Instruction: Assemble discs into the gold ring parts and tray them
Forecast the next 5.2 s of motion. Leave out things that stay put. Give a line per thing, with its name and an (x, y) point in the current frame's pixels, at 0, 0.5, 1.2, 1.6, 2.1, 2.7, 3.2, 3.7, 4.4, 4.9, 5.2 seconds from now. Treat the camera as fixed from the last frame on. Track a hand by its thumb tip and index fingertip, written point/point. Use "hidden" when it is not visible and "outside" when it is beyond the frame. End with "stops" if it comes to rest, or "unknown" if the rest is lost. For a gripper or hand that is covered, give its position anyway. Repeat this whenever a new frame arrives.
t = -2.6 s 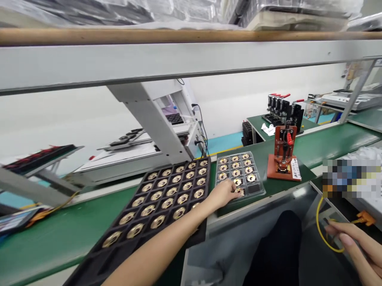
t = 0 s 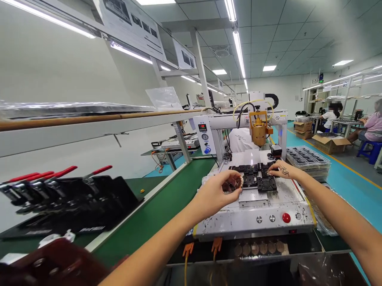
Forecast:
gold ring part: (270, 170) (261, 166) (261, 166) (261, 166) (261, 166) (261, 166) (261, 166) (261, 166) (261, 166) (261, 166) hidden
gold ring part: (236, 182) (227, 227) (227, 282) (225, 281) (229, 278) outside outside outside outside outside outside
small brown disc: hidden hidden hidden (247, 281) (258, 273) (258, 284) outside outside outside outside outside
left hand: (241, 189)/(244, 181) (233, 234)/(235, 219) outside/(237, 282) outside/(237, 285) outside/(240, 271) outside/(241, 274) outside/(240, 277) outside/(240, 280) outside/(238, 276) outside outside
right hand: (268, 171)/(269, 170) (301, 205)/(306, 200) (243, 264)/(239, 262) outside (255, 266)/(256, 265) (259, 275)/(264, 285) (247, 283)/outside outside outside outside/(214, 281) outside

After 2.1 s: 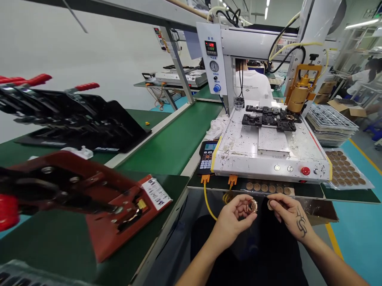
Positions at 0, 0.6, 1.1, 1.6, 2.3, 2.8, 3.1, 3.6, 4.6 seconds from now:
gold ring part: (130, 218) (130, 218) (130, 218) (130, 218) (130, 218) (130, 218) (130, 218) (130, 218) (115, 223)
gold ring part: (251, 207) (256, 215) (254, 219) (253, 222) (249, 220) (231, 228) (194, 247) (154, 241) (103, 224)
small brown disc: (270, 205) (272, 212) (263, 218) (257, 222) (253, 219) (239, 216) (225, 211) (197, 202) (146, 199)
red-handled toggle press lever: (6, 212) (6, 212) (6, 212) (6, 212) (6, 212) (6, 212) (6, 212) outside (15, 143)
left hand: (257, 216)/(254, 201) (255, 214)/(258, 204) (253, 219)/(257, 206) (254, 222)/(258, 208) (253, 224)/(255, 205) (239, 221)/(239, 223) (216, 225)/(219, 222) outside (121, 230)/(118, 228)
right hand: (270, 201)/(267, 199) (274, 208)/(276, 214) (266, 212)/(271, 221) (261, 215)/(266, 224) (258, 221)/(251, 217) (240, 225)/(236, 206) (230, 227)/(215, 215) (198, 212)/(191, 198) (139, 210)/(141, 204)

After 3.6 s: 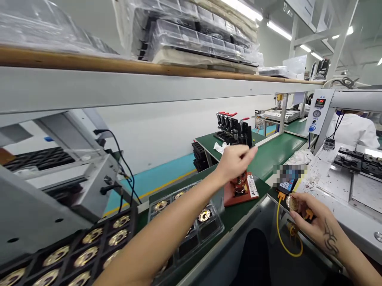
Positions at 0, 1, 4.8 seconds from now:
gold ring part: (292, 203) (250, 184) (240, 189)
small brown disc: (292, 203) (250, 184) hidden
left hand: (256, 147)/(240, 161) (240, 194)/(239, 192) (229, 222)/(228, 228)
right hand: (291, 211)/(288, 198) (246, 189)/(247, 186) (317, 272)/(307, 273)

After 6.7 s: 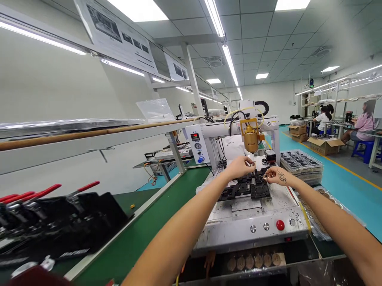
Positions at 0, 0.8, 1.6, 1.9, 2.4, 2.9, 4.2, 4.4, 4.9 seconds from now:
gold ring part: (251, 164) (226, 205) outside (270, 283) (269, 276) (254, 275) outside outside outside
gold ring part: (267, 176) (265, 175) (262, 169) stops
small brown disc: hidden hidden (279, 263) (279, 264) (277, 268) (276, 274) outside outside outside
left hand: (255, 170)/(253, 167) (228, 216)/(231, 203) outside/(278, 281) outside/(277, 279) outside/(276, 274) outside/(257, 267) outside outside outside/(241, 283)
right hand: (265, 179)/(266, 177) (267, 177)/(268, 176) (285, 263)/(281, 263) (280, 266)/(274, 257) outside (276, 272)/(278, 269) outside outside outside

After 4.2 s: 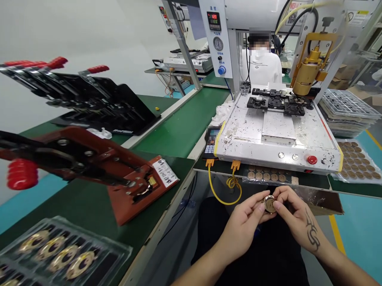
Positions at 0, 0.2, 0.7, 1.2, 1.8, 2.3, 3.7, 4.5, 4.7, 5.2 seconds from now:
gold ring part: (270, 204) (270, 204) (264, 204) (250, 199) (208, 182) (165, 180) (143, 190) stops
gold ring part: (142, 191) (142, 191) (142, 191) (142, 191) (142, 191) (142, 191) outside hidden hidden hidden
small brown disc: (270, 205) (270, 205) (259, 204) (247, 202) (183, 199) (140, 192) (35, 243) hidden hidden hidden
red-handled toggle press lever: (22, 173) (22, 173) (22, 173) (22, 173) outside outside outside outside outside (14, 171)
left hand: (267, 205)/(271, 192) (269, 206)/(273, 193) (265, 211)/(264, 185) (250, 204)/(250, 205) (51, 179)/(57, 203) outside unknown
right hand: (276, 201)/(277, 209) (275, 201)/(278, 210) (270, 207)/(263, 202) (252, 207)/(248, 189) (213, 192)/(201, 182) (164, 187)/(158, 180) unknown

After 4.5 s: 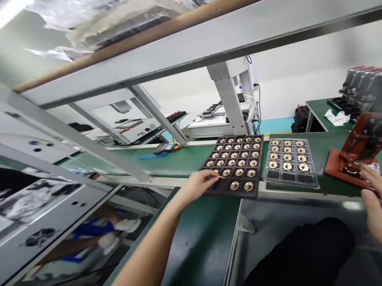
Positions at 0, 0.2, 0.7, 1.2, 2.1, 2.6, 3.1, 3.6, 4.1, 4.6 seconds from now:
gold ring part: (218, 176) (222, 185) hidden hidden hidden hidden hidden hidden hidden hidden
gold ring part: (288, 166) (288, 166) (291, 163) (317, 164) hidden hidden hidden hidden hidden hidden
left hand: (219, 177)/(220, 179) (222, 188)/(222, 192) (298, 163)/(297, 165) (317, 163)/(316, 164) unknown
right hand: (363, 190)/(363, 168) (350, 204)/(347, 185) outside/(376, 240) outside unknown

